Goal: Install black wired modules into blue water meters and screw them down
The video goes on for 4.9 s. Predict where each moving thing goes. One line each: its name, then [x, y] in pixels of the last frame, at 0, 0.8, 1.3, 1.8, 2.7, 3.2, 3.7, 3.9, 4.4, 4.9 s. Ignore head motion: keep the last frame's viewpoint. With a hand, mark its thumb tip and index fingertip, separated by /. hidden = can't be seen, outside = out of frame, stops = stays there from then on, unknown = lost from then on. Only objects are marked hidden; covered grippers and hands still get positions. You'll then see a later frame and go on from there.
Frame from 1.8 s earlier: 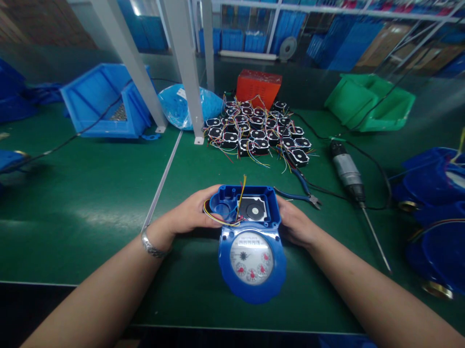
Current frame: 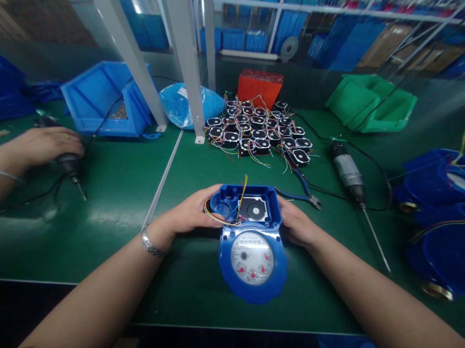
left hand: [228, 227]/[236, 194] [228, 226]/[236, 194] [228, 227]/[237, 193] [228, 226]/[236, 193] [228, 226]/[235, 194] [228, 226]/[236, 194] [227, 227]/[236, 194] [227, 226]/[236, 185] [220, 224]/[232, 212] [214, 199]/[213, 208]

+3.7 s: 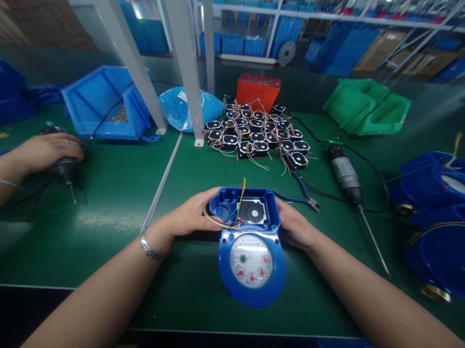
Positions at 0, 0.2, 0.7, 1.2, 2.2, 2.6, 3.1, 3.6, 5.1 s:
blue water meter with black module: [248, 245] [249, 245] [250, 245] [250, 245] [250, 242] [251, 242] [250, 238] [251, 239] [250, 257]
left hand: [226, 230]/[235, 197] [226, 229]/[235, 188] [219, 227]/[230, 215] [213, 202]/[212, 211] [185, 198]/[180, 230] [211, 216]/[231, 204] [222, 212]/[245, 197] [222, 219]/[229, 227] [215, 229]/[230, 209]
right hand: [274, 216]/[252, 198] [277, 215]/[252, 198] [278, 215]/[252, 197] [278, 217]/[253, 197] [282, 217]/[253, 197] [281, 217]/[252, 197] [278, 220]/[253, 195] [279, 222]/[254, 196] [281, 245]/[256, 201]

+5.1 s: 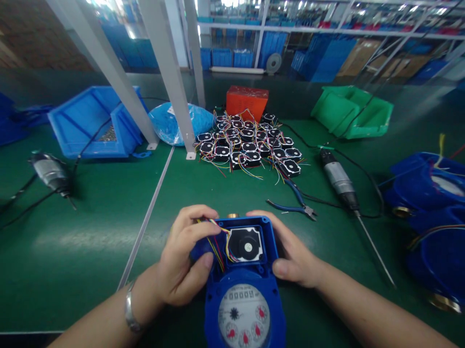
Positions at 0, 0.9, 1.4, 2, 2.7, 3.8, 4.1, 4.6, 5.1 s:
left hand: [205, 254]/[218, 231] [209, 252]/[216, 254] [212, 245]/[216, 256] [212, 246]/[211, 260] [211, 251]/[207, 264] stops

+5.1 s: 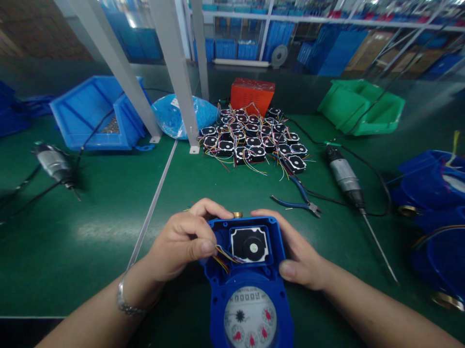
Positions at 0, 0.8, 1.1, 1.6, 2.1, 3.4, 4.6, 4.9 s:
blue water meter with black module: [246, 285] [248, 274] [247, 274] [248, 274] [248, 273] [247, 279] stops
left hand: [214, 246]/[212, 256] [219, 224]/[218, 234] [219, 225]/[220, 235] [232, 300]/[236, 245] [232, 299]/[229, 245] [228, 302]/[222, 256] [226, 306]/[219, 262] [226, 310]/[225, 261]
right hand: [279, 269]/[252, 216] [273, 241]/[249, 211] [272, 240]/[249, 211] [274, 238]/[251, 210] [273, 240]/[251, 211] [277, 255]/[253, 214] [278, 260]/[253, 214] [278, 264]/[253, 215]

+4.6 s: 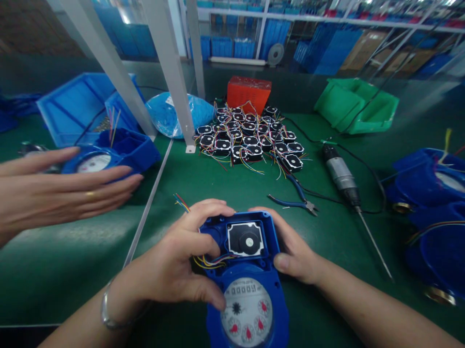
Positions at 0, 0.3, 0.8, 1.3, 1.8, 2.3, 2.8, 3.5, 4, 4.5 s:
blue water meter with black module: [244, 282] [245, 284] [244, 282] [244, 281] [243, 275] [244, 275] [244, 275] [246, 261] stops
blue water meter with empty compartment: [113, 160] [113, 160] [113, 160] [113, 160] [113, 160] [113, 160] [113, 160] [113, 160] [119, 164] [149, 190]
left hand: [223, 310]/[216, 264] [223, 313]/[222, 263] [222, 328]/[224, 264] [224, 317]/[218, 261] [224, 287]/[218, 246] [219, 231]/[211, 239] [212, 225]/[211, 234] [178, 192]/[181, 187] [95, 149]/[86, 145] [134, 188]/[133, 169]
right hand: [276, 261]/[250, 214] [276, 265]/[250, 215] [278, 266]/[251, 214] [275, 257]/[250, 214] [271, 244]/[248, 211] [272, 244]/[248, 214] [271, 244]/[249, 211] [275, 237]/[249, 205] [277, 239]/[249, 204] [279, 239]/[248, 205]

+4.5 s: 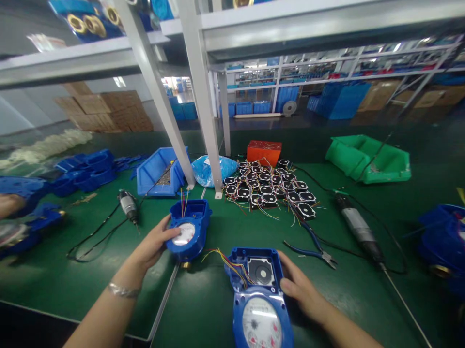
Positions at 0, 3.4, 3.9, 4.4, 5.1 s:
blue water meter with black module: [259, 302] outside outside hidden hidden
blue water meter with empty compartment: [189, 230] [195, 265] [229, 290] [247, 296] [259, 303]
blue-handled cutting pliers: [316, 250] [316, 250] [316, 250] [317, 283] [296, 242]
right hand: [281, 279]/[261, 249] outside [356, 272]/[348, 262] [314, 293]/[321, 277] [287, 239]/[290, 208]

